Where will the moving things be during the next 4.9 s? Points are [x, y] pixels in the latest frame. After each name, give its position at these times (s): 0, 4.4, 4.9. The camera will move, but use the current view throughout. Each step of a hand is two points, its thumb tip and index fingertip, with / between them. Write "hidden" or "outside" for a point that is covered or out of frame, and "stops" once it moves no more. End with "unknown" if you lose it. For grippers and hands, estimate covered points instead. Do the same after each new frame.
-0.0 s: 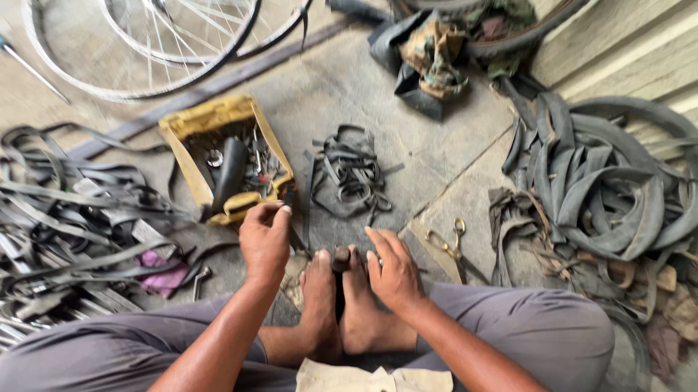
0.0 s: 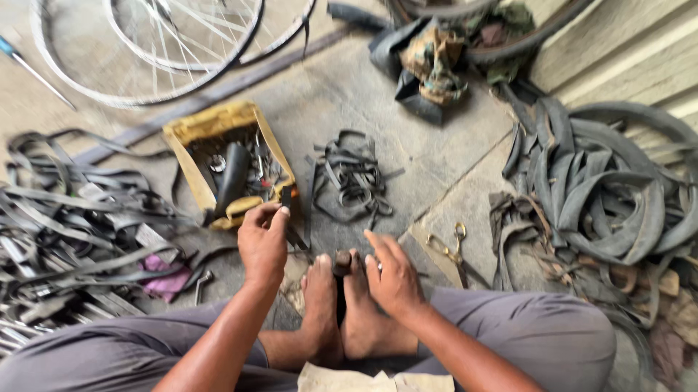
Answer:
black rubber strip: [292, 233] hidden [312, 211]

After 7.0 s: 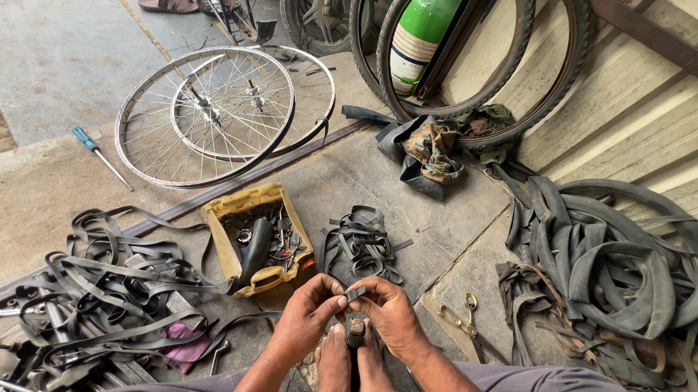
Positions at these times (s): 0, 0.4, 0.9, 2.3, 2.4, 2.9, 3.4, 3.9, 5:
black rubber strip: [356, 294] [369, 305] [406, 371] [331, 293] [331, 294] [331, 293] [331, 292] [331, 294] [350, 295]
left hand: [345, 298]/[342, 297] [349, 309]/[343, 303] [375, 368]/[365, 372] [321, 301]/[330, 300] [321, 301]/[329, 299] [321, 305]/[331, 303] [322, 305]/[331, 303] [328, 303]/[332, 303] [335, 306]/[334, 313]
right hand: [352, 303]/[352, 291] [360, 310]/[359, 298] [403, 377]/[395, 359] [341, 299]/[342, 293] [341, 300]/[342, 293] [338, 300]/[342, 295] [338, 301]/[344, 294] [331, 300]/[346, 295] [400, 280]/[414, 247]

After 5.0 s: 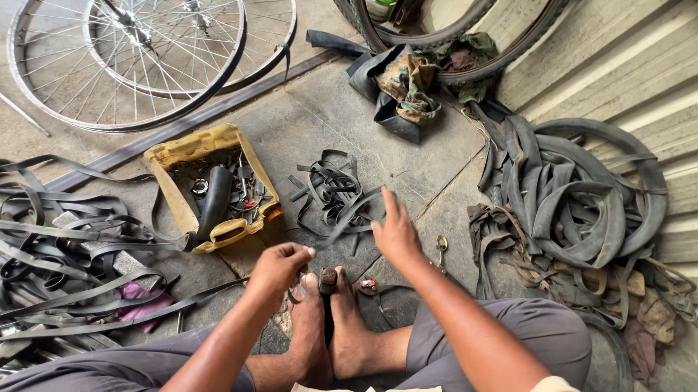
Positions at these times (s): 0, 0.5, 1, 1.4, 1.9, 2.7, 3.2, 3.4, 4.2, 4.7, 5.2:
brass-handled scissors: [441, 255] [441, 255] [446, 251] [446, 247] [409, 220] [355, 266] [343, 278] [350, 277] [345, 276] [347, 280] [345, 270]
black rubber strip: [325, 241] [318, 251] [330, 260] [334, 258] [328, 272] [326, 273] [323, 282] [324, 278] [327, 277] [326, 281] [328, 275]
left hand: [310, 252]/[310, 258] [304, 261]/[305, 268] [325, 270]/[326, 267] [330, 269]/[327, 262] [322, 282]/[322, 263] [324, 283]/[319, 267] [324, 283]/[324, 273] [325, 281]/[325, 270] [325, 281]/[323, 269] [323, 284]/[322, 267] [323, 286]/[322, 268]
right hand: [375, 223]/[389, 190] [369, 282]/[366, 278] [442, 262]/[448, 260] [435, 272]/[442, 265] [390, 248]/[395, 236] [345, 287]/[353, 283] [349, 293]/[354, 284] [355, 294]/[356, 279] [358, 296]/[360, 287] [363, 295]/[364, 276] [359, 295]/[363, 278]

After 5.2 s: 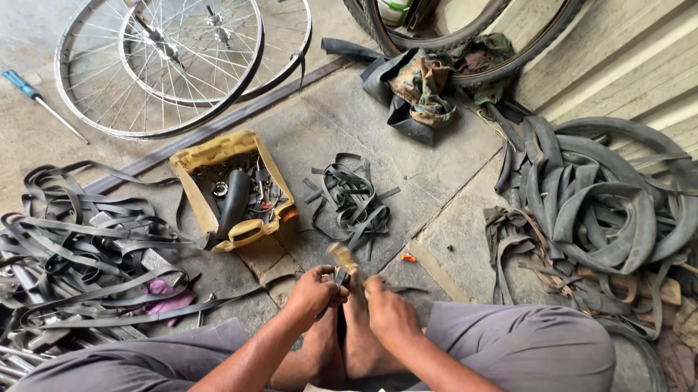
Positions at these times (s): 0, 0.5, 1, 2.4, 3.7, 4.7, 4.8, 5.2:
brass-handled scissors: [353, 270] [349, 267] [352, 276] [355, 278] [414, 320] stops
black rubber strip: [341, 277] [340, 273] [339, 280] [339, 279] [286, 240] [301, 286] [307, 292] [320, 281]
left hand: [336, 287]/[336, 269] [336, 286]/[336, 269] [337, 283]/[337, 270] [333, 286]/[335, 277] [107, 246]/[108, 251] [296, 295]/[306, 273] [298, 296]/[304, 291] [290, 304]/[288, 300]
right hand: [371, 297]/[375, 279] [370, 291]/[373, 277] [369, 298]/[371, 284] [379, 296]/[383, 287] [444, 244]/[450, 254] [305, 297]/[307, 298] [319, 294]/[320, 295] [349, 270]/[348, 277]

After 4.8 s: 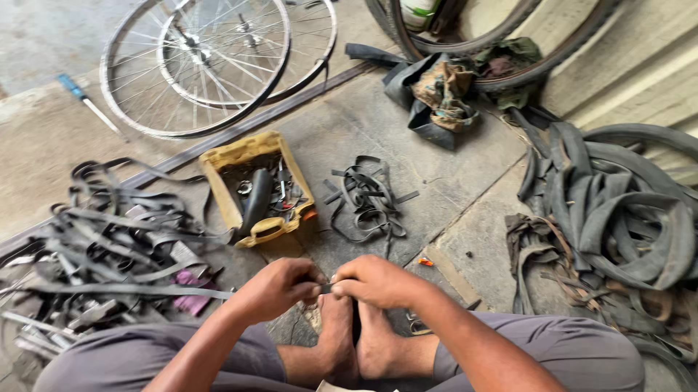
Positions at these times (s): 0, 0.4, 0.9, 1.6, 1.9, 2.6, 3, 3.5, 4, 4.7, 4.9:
black rubber strip: [326, 287] [339, 279] [341, 308] hidden hidden hidden hidden hidden hidden hidden hidden
black rubber strip: hidden hidden hidden [339, 225] [356, 241] [362, 268] [398, 240] [414, 255] [410, 251] [342, 299] [346, 291]
left hand: [317, 291]/[323, 287] [310, 298]/[307, 295] [339, 314]/[334, 319] [316, 283]/[318, 278] [315, 283]/[331, 280] [348, 278]/[350, 260] [342, 275]/[327, 281] [341, 314]/[335, 317] [333, 328]/[331, 325] [344, 291]/[346, 300] [343, 287]/[349, 293]
right hand: [338, 290]/[339, 291] [367, 269]/[366, 276] [344, 310]/[349, 316] [345, 249]/[350, 240] [370, 270]/[367, 265] [394, 266]/[381, 252] [489, 214]/[486, 199] [499, 200]/[493, 184] [485, 188]/[501, 161] [357, 295]/[347, 276] [352, 310]/[345, 301]

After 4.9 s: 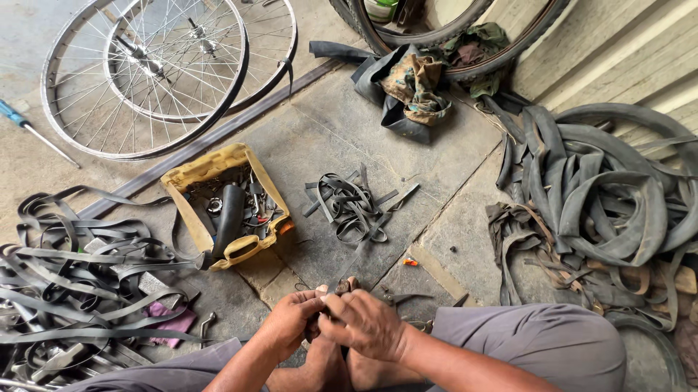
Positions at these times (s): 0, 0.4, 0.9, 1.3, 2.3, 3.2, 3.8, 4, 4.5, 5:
black rubber strip: [326, 305] [342, 279] [336, 263] [332, 259] [321, 265] [328, 267] [329, 260] stops
left hand: [325, 299]/[332, 305] [321, 291]/[332, 286] [328, 271]/[329, 280] [326, 267]/[328, 278] [314, 254]/[311, 244] [327, 269]/[335, 275] [326, 271]/[336, 278] [327, 271]/[337, 276] [329, 273]/[338, 280] [328, 273]/[336, 283]
right hand: [333, 326]/[324, 318] [350, 276]/[349, 268] [346, 254]/[332, 259] [333, 268]/[323, 262] [329, 258]/[321, 256] [333, 259]/[325, 253] [340, 246]/[332, 232] [324, 264]/[328, 233] [341, 235]/[331, 225] [343, 244]/[332, 236]

